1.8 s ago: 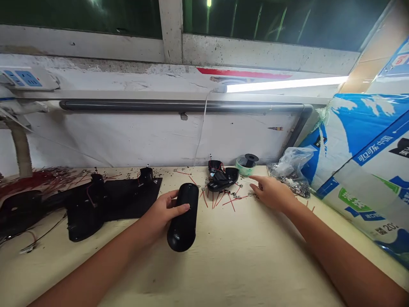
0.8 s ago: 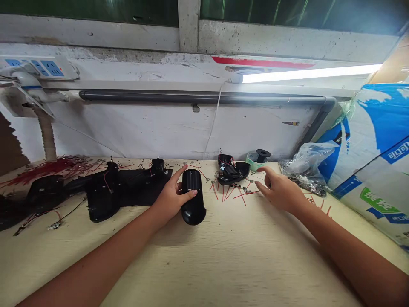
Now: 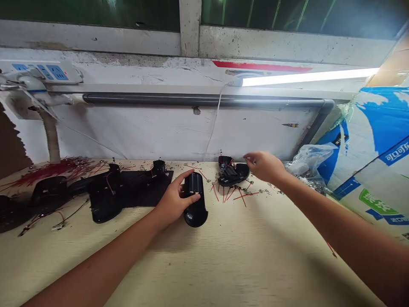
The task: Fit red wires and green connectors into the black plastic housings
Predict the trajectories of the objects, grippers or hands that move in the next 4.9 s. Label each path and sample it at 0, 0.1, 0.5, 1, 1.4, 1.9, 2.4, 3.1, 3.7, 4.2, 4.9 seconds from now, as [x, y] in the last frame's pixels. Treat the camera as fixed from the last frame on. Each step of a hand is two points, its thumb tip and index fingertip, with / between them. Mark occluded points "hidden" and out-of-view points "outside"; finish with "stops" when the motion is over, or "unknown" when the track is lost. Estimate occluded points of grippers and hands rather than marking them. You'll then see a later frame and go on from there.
black plastic housing: [195, 200] [194, 200] [194, 201] [194, 201] [197, 203] [204, 209] [208, 209] [211, 216] stops
red wire with green connector: hidden hidden hidden hidden [235, 156] [222, 188] [223, 187] [220, 192] [218, 198] [217, 200] [219, 192]
left hand: [203, 194]/[193, 171] [203, 195]/[193, 171] [202, 194]/[193, 172] [202, 195]/[194, 173] [203, 196]/[196, 174] [206, 203]/[202, 177] [205, 199]/[204, 180] [207, 204]/[208, 184] [209, 205]/[209, 187] stops
right hand: [248, 161]/[244, 159] [242, 160]/[239, 158] [238, 167]/[234, 167] [248, 152]/[244, 152] [232, 159]/[231, 157] [222, 190]/[221, 190] [224, 189]/[221, 190] [223, 194]/[219, 191] [219, 202]/[217, 196] [218, 204]/[216, 197] [221, 195]/[218, 193]

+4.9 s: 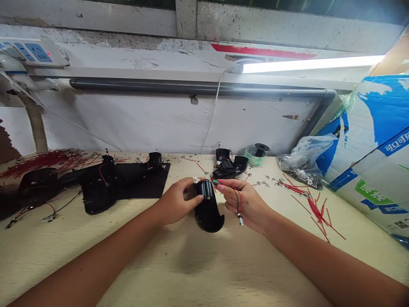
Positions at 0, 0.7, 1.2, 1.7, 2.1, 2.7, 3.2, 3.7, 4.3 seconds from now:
red wire with green connector: [216, 182] [209, 186] [209, 185] [209, 187] [208, 188] [207, 185] [191, 174] [191, 174] [187, 173]
left hand: [206, 196]/[208, 181] [208, 188]/[208, 186] [212, 195]/[209, 182] [211, 195]/[211, 184] [209, 193]/[211, 187] [206, 189]/[207, 184] [196, 173]/[190, 174] [196, 176]/[189, 173] [193, 170]/[189, 174]
right hand: [218, 185]/[215, 184] [207, 195]/[210, 190] [211, 189]/[211, 188] [206, 192]/[206, 191] [205, 191]/[206, 191] [209, 191]/[204, 192] [219, 191]/[232, 205] [218, 191]/[234, 206] [215, 195]/[233, 211]

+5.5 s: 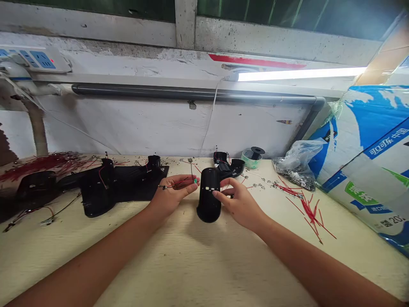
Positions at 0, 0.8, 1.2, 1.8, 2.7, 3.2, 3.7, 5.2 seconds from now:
black plastic housing: [210, 195] [210, 192] [210, 192] [210, 194] [209, 195] [210, 195] [209, 196] [201, 185]
red wire with green connector: [194, 181] [201, 189] [203, 192] [203, 197] [204, 197] [204, 195] [204, 197] [198, 190]
left hand: [200, 184]/[196, 176] [206, 191]/[205, 183] [207, 194]/[206, 188] [207, 197]/[205, 193] [207, 198]/[203, 196] [207, 196]/[203, 195] [207, 197]/[205, 190] [200, 187]/[204, 187]

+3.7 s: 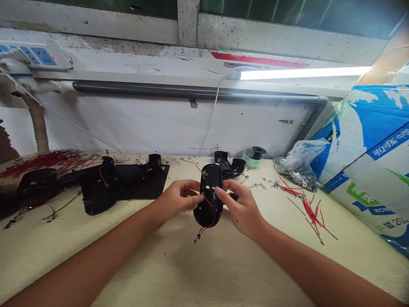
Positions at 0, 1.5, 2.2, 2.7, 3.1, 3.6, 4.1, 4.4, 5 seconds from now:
black plastic housing: [210, 195] [202, 184] [207, 193] [207, 197] [206, 196] [208, 200] [205, 203] [203, 203] [202, 210]
red wire with green connector: [204, 196] [199, 189] [201, 189] [196, 185] [196, 186] [201, 188] [198, 191] [196, 190] [205, 193]
small green-handled tool: [233, 196] [231, 202] hidden hidden hidden hidden [229, 189] [228, 191] [224, 196]
left hand: [207, 197]/[206, 190] [200, 186]/[205, 186] [206, 194]/[207, 194] [207, 195]/[208, 198] [205, 195]/[211, 192] [207, 195]/[215, 190] [202, 198]/[202, 193] [199, 194]/[192, 192] [208, 195]/[206, 196]
right hand: [216, 187]/[217, 195] [215, 197]/[213, 187] [207, 180]/[206, 184] [193, 167]/[193, 165] [215, 176]/[214, 168] [216, 182]/[212, 173] [213, 186]/[212, 184] [212, 187]/[211, 188] [209, 193]/[207, 183]

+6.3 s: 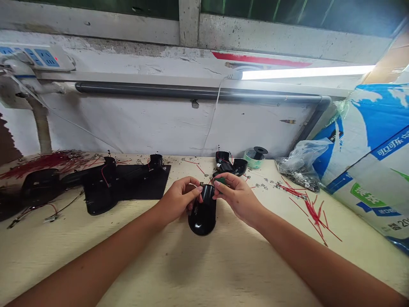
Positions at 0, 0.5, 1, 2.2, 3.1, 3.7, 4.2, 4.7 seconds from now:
black plastic housing: [203, 211] [199, 215] [199, 218] [197, 223] [199, 217] [199, 217] [202, 214] [204, 213]
red wire with green connector: [202, 188] [208, 193] [207, 195] [207, 199] [208, 193] [203, 192] [204, 189] [198, 188]
small green-handled tool: [221, 182] [218, 184] [216, 186] [215, 196] [222, 181] [230, 199] [224, 188] [223, 188]
left hand: [205, 186]/[201, 190] [209, 193]/[207, 200] [207, 197]/[206, 203] [209, 201]/[207, 206] [209, 196]/[205, 201] [207, 193]/[202, 199] [208, 192]/[204, 194] [195, 188]/[206, 179]
right hand: [215, 182]/[216, 180] [210, 185]/[212, 192] [209, 187]/[211, 194] [206, 193]/[213, 202] [216, 178]/[217, 190] [216, 197]/[227, 207] [209, 190]/[216, 185] [210, 188]/[213, 184]

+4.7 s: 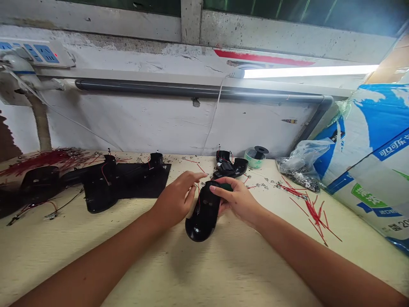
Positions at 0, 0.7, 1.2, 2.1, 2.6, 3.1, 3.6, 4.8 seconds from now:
red wire with green connector: [198, 187] [198, 196] [200, 195] [205, 188] [205, 194] [205, 196] [204, 200] [206, 203]
left hand: [196, 187]/[207, 178] [193, 190]/[204, 175] [201, 192]/[207, 181] [201, 191]/[209, 188] [204, 194]/[210, 191] [202, 193]/[209, 196] [201, 197]/[209, 200] [206, 202]/[210, 205]

